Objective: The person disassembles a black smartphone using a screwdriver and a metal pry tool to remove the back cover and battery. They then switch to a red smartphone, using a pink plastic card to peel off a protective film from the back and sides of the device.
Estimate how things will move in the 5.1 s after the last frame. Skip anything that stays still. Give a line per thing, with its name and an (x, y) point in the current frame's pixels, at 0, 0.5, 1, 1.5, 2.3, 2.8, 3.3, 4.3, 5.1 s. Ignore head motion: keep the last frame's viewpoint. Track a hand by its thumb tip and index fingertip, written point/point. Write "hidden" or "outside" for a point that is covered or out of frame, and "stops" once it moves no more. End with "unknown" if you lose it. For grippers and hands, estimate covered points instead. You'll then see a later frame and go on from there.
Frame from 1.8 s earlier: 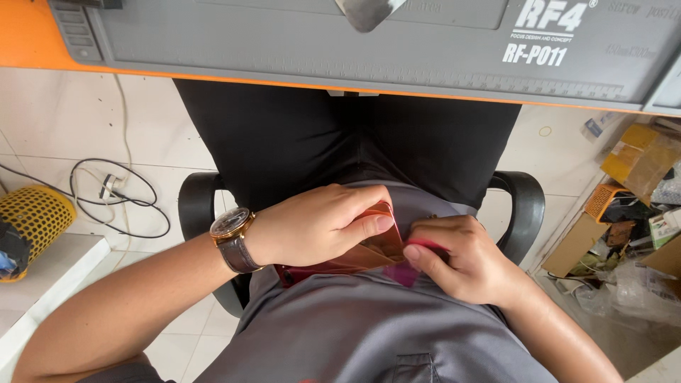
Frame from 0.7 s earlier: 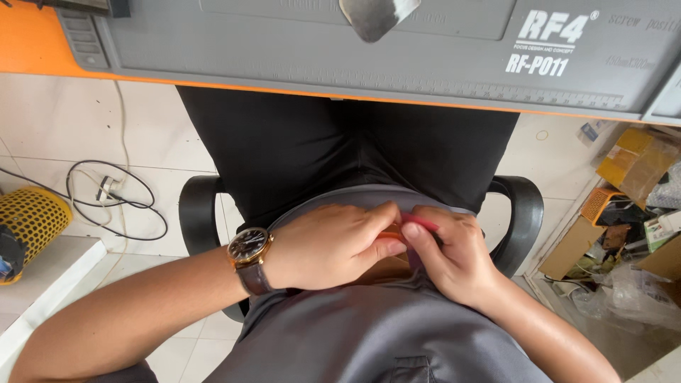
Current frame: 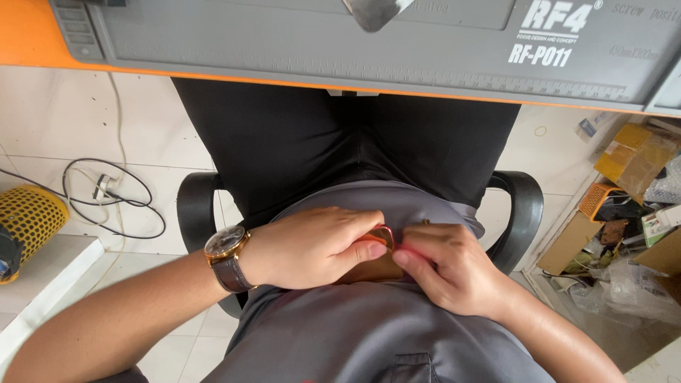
red smartphone: (368, 268) (376, 265) (374, 271) (379, 268) (381, 272) (373, 275) (382, 277) (453, 254) (561, 166)
pink plastic card: (415, 256) (410, 226) (419, 254) (406, 234) (413, 219) (411, 246) (420, 239) (362, 265) (432, 244)
left hand: (384, 249)/(356, 248) (394, 240)/(366, 244) (389, 250)/(356, 252) (391, 242)/(361, 246) (395, 245)/(387, 244) (387, 252)/(363, 251) (394, 259)/(363, 256) (427, 255)/(438, 236) (555, 151)/(575, 137)
right hand: (396, 252)/(413, 269) (408, 226)/(420, 247) (402, 259)/(425, 273) (405, 236)/(413, 252) (401, 219)/(418, 250) (401, 258)/(414, 273) (406, 243)/(407, 262) (543, 312)/(609, 260) (638, 191)/(668, 212)

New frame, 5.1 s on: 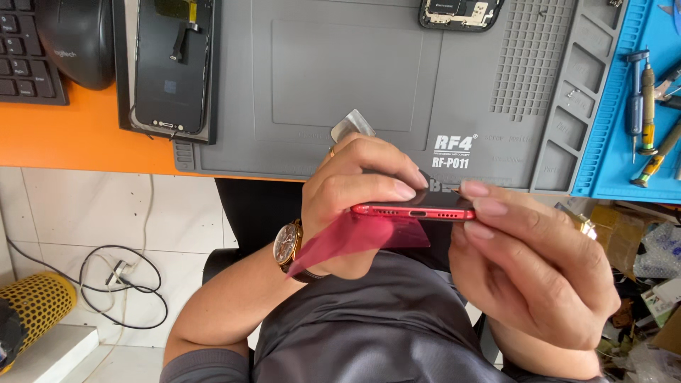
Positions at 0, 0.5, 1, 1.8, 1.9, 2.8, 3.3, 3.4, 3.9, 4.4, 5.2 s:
red smartphone: (415, 206) (412, 229) (399, 231) (425, 180) (409, 196) (335, 253) (331, 260) (334, 262) (343, 266) (339, 265) (360, 279)
pink plastic card: (356, 236) (345, 280) (349, 281) (597, 145) (579, 136) (383, 324) (387, 329) (389, 328) (403, 328) (394, 314) (404, 274)
left hand: (396, 197)/(401, 191) (364, 251)/(406, 239) (369, 274)/(397, 267) (366, 191)/(352, 121) (189, 256)/(330, 135) (295, 231)/(346, 214) (294, 237)/(336, 219) (297, 235)/(341, 222) (304, 240)/(353, 227) (302, 243)/(352, 228) (346, 254)/(389, 242)
right hand: (462, 220)/(480, 230) (442, 253)/(452, 270) (417, 279)/(435, 285) (502, 184)/(518, 162) (494, 201)/(492, 171) (385, 308)/(396, 327) (389, 306)/(398, 331) (391, 306)/(402, 334) (394, 307)/(407, 325) (383, 304)/(386, 313) (412, 266)/(405, 273)

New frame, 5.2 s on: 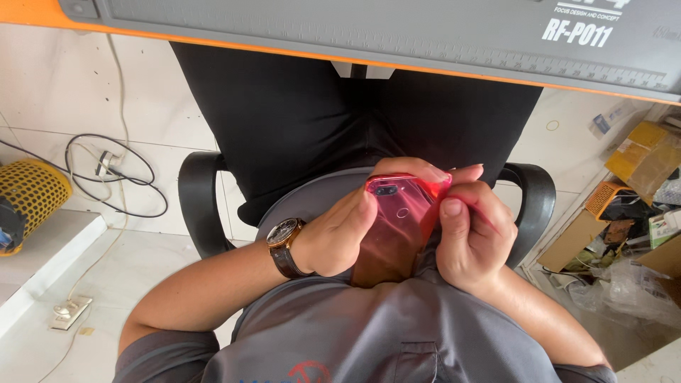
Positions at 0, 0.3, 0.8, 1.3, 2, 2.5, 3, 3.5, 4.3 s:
red smartphone: (394, 226) (398, 229) (406, 226) (408, 226) (415, 223) (346, 226) (340, 238) (344, 244) (339, 246)
pink plastic card: (442, 207) (463, 202) (502, 190) (494, 197) (487, 191) (447, 221) (431, 246) (432, 232) (429, 216)
left hand: (378, 192)/(439, 172) (393, 192)/(444, 168) (365, 185)/(457, 185) (378, 180)/(445, 189) (387, 175)/(487, 163) (388, 168)/(391, 252) (402, 193)/(369, 270) (410, 195)/(388, 271) (394, 249)/(364, 267)
right hand: (455, 200)/(441, 206) (470, 192)/(453, 196) (479, 206)/(467, 206) (485, 192)/(469, 203) (489, 181)/(480, 187) (496, 234)/(496, 158) (417, 238)/(411, 244) (414, 219)/(412, 219) (418, 208)/(415, 212)

